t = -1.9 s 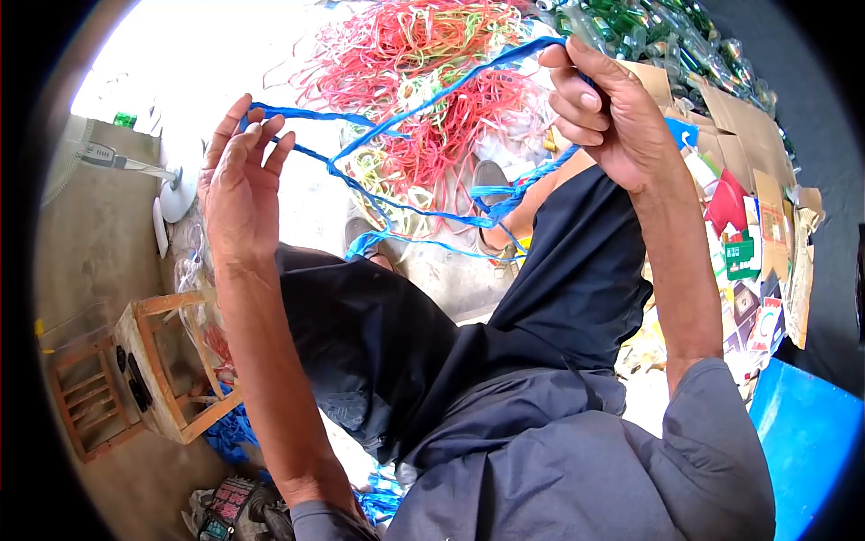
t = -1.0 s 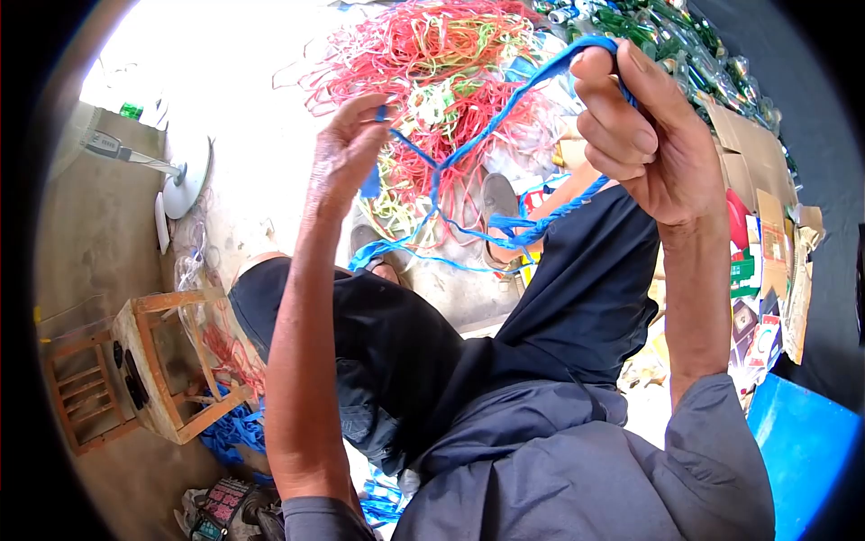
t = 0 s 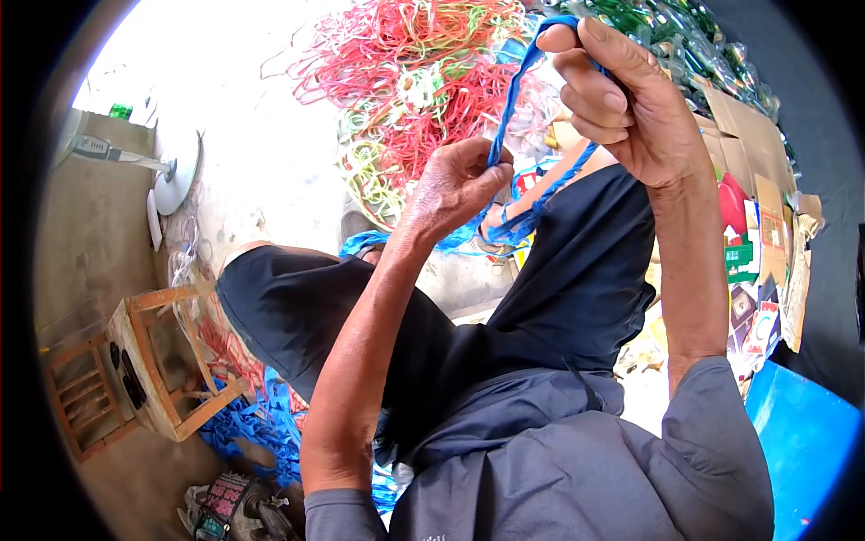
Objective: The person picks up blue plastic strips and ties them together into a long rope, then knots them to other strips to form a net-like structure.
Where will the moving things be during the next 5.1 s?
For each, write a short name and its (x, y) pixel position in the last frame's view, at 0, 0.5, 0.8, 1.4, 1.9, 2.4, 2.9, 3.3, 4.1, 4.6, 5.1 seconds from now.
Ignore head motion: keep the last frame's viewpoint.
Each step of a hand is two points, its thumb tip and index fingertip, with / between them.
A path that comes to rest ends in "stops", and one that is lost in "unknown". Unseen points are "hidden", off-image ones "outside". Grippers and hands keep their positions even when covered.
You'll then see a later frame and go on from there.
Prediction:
knotted blue plastic strips: (497, 146) (460, 165) (449, 188) (430, 217) (424, 230) (445, 224) (441, 225) (464, 212) (496, 194) (469, 202) (461, 198)
left hand: (515, 172)/(511, 160) (449, 140)/(459, 135) (430, 158)/(443, 136) (396, 189)/(421, 167) (380, 182)/(400, 170) (309, 164)/(331, 155) (282, 138)/(300, 128) (322, 110)/(324, 85) (509, 220)/(508, 206) (473, 211)/(492, 202) (441, 191)/(458, 177)
right hand: (597, 25)/(537, 40) (559, 62)/(528, 78) (559, 65)/(530, 80) (588, 67)/(556, 78) (608, 69)/(574, 77) (631, 70)/(596, 74) (632, 68)/(592, 73) (627, 67)/(571, 78) (482, 31)/(445, 46) (455, 111)/(455, 133) (478, 233)/(470, 208)

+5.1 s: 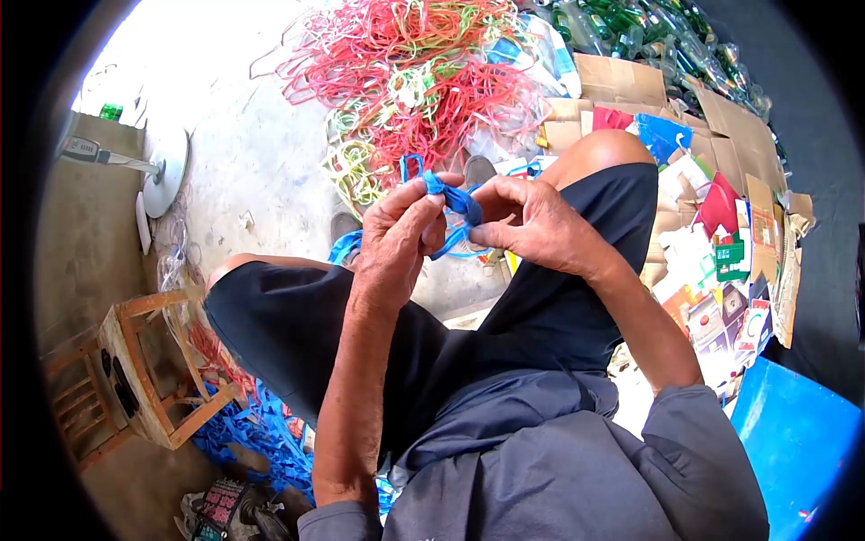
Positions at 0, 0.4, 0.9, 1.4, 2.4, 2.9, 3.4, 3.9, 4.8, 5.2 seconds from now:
knotted blue plastic strips: (457, 202) (456, 169) (443, 135) (451, 135) (439, 127) (576, 66) (452, 45) (410, 86) (399, 151) (401, 166)
left hand: (437, 195)/(454, 180) (430, 163)/(446, 144) (409, 135)/(418, 119) (382, 118)/(394, 102) unknown
right hand: (474, 237)/(466, 211) (472, 192)/(472, 193) (484, 142)/(480, 144) (469, 106)/(450, 125) (401, 9)/(393, 39) outside (500, 68)/(496, 84) (498, 181)/(484, 165) (506, 157)/(500, 160) (497, 180)/(487, 174)

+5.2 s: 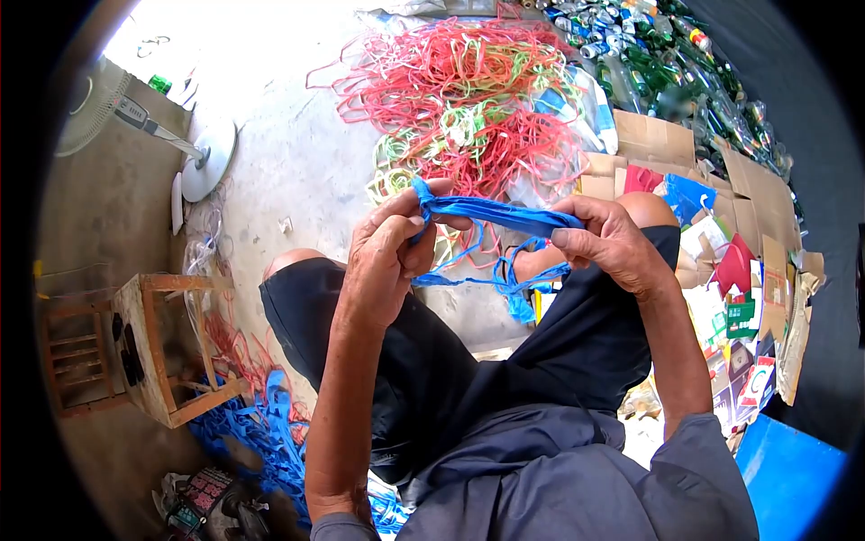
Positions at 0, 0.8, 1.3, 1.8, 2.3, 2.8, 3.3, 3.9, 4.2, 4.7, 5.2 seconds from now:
knotted blue plastic strips: (480, 210) (468, 245) (437, 275) (459, 269) (458, 259) (453, 263) (463, 268) (445, 262) (451, 269) (460, 276) (464, 263)
left hand: (415, 221)/(446, 183) (402, 223)/(433, 206) (404, 243)/(430, 253) (440, 260)/(462, 252) (451, 273)/(465, 248) (440, 273)/(465, 254) (448, 279)/(477, 266) (426, 266)/(452, 252) (427, 266)/(451, 257) (438, 270)/(451, 264) (426, 258)/(441, 259)
right hand: (557, 234)/(546, 227) (529, 256)/(512, 268) (438, 240)/(431, 243) (481, 189)/(462, 172) (497, 188)/(480, 166) (473, 183)/(457, 164) (466, 182)/(455, 172) (466, 288)/(461, 265) (478, 278)/(468, 272) (486, 272)/(480, 269) (502, 270)/(498, 272)

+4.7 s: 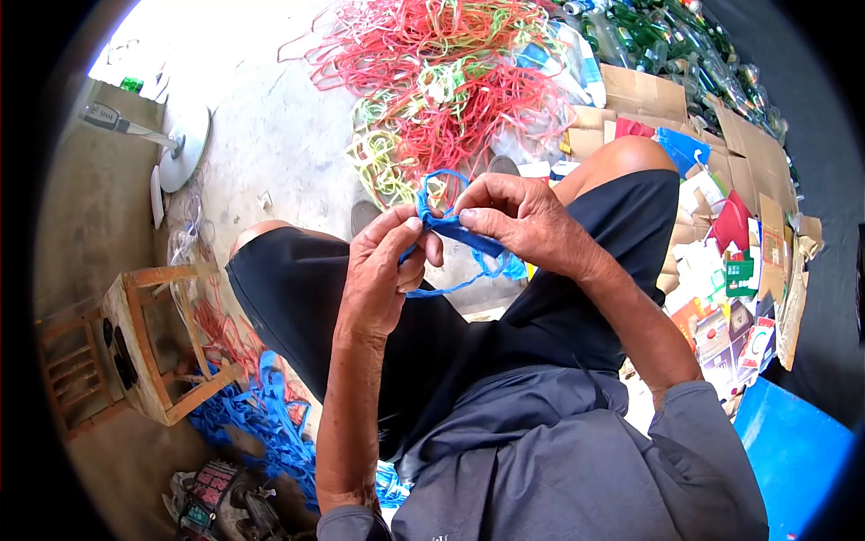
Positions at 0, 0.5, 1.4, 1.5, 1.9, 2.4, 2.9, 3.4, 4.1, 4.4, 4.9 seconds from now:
knotted blue plastic strips: (439, 226) (443, 210) (475, 164) (480, 166) (480, 158) (470, 143) (514, 130) (540, 144) (494, 177) (475, 175) (424, 191)
left hand: (413, 221)/(428, 213) (401, 209)/(417, 209) (327, 131)/(343, 130) (322, 127)/(338, 125) (300, 123)/(313, 119) (301, 122)/(318, 123) (267, 109)/(278, 110) (205, 119)/(216, 112) (194, 122)/(210, 108) (209, 104)/(225, 96) (228, 79)/(241, 78)
right hand: (468, 218)/(461, 217) (485, 215)/(482, 219) (696, 156)/(655, 188) (708, 142)/(668, 176) (774, 108)/(765, 143) (767, 114)/(753, 145) unknown

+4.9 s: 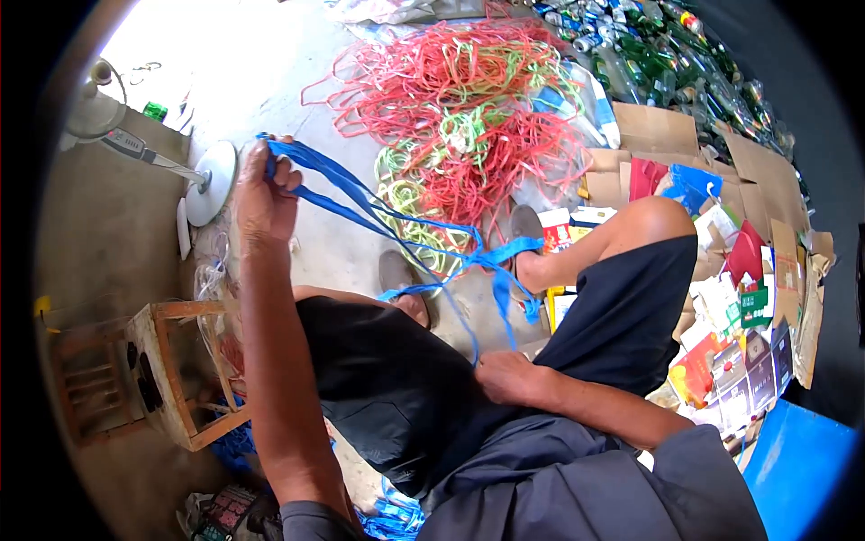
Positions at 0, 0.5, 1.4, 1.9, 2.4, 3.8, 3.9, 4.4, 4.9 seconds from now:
knotted blue plastic strips: (453, 257) (390, 233) (396, 224) (399, 227) (403, 218) (427, 162) (426, 150) (406, 136) (347, 169)
left hand: (261, 143)/(274, 142) (322, 153)/(340, 149) (367, 187)/(390, 143) (371, 188)/(391, 151) (396, 187)/(401, 165) (138, 267)/(144, 289) (133, 267)/(137, 290) (133, 300)/(140, 309) (185, 313)/(189, 316)
right hand: (485, 380)/(486, 377) (422, 159)/(409, 150) (403, 173)/(388, 176) (403, 177)/(394, 180) (400, 180)/(401, 187) (439, 44)/(457, 55) (435, 48)/(449, 58) (430, 81)/(446, 86) (381, 136)/(396, 133)

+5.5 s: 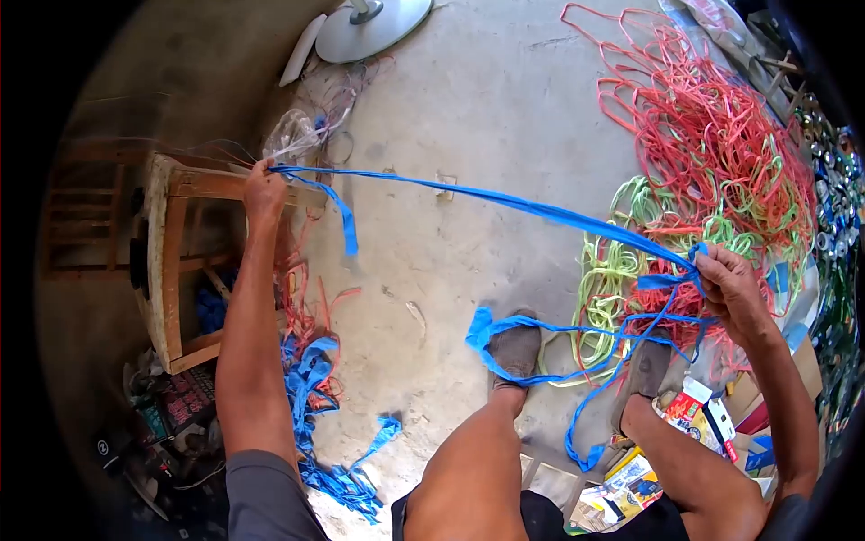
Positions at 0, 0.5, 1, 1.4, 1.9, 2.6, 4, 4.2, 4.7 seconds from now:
knotted blue plastic strips: (662, 280) (614, 281) (554, 325) (545, 323) (536, 325) (545, 307) stops
left hand: (274, 174)/(274, 162) (299, 248)/(296, 241) (286, 291)/(279, 290) (319, 265)/(310, 249) (338, 262)/(338, 238) (544, 316)/(551, 312) (536, 300)/(542, 297) stops
right hand: (702, 256)/(714, 276) (628, 268)/(641, 282) (567, 315)/(580, 327) (552, 317)/(566, 329) (539, 325)/(549, 338) (548, 294)/(553, 309) (564, 312)/(559, 314) (565, 310)/(563, 305) (562, 312)/(553, 309)

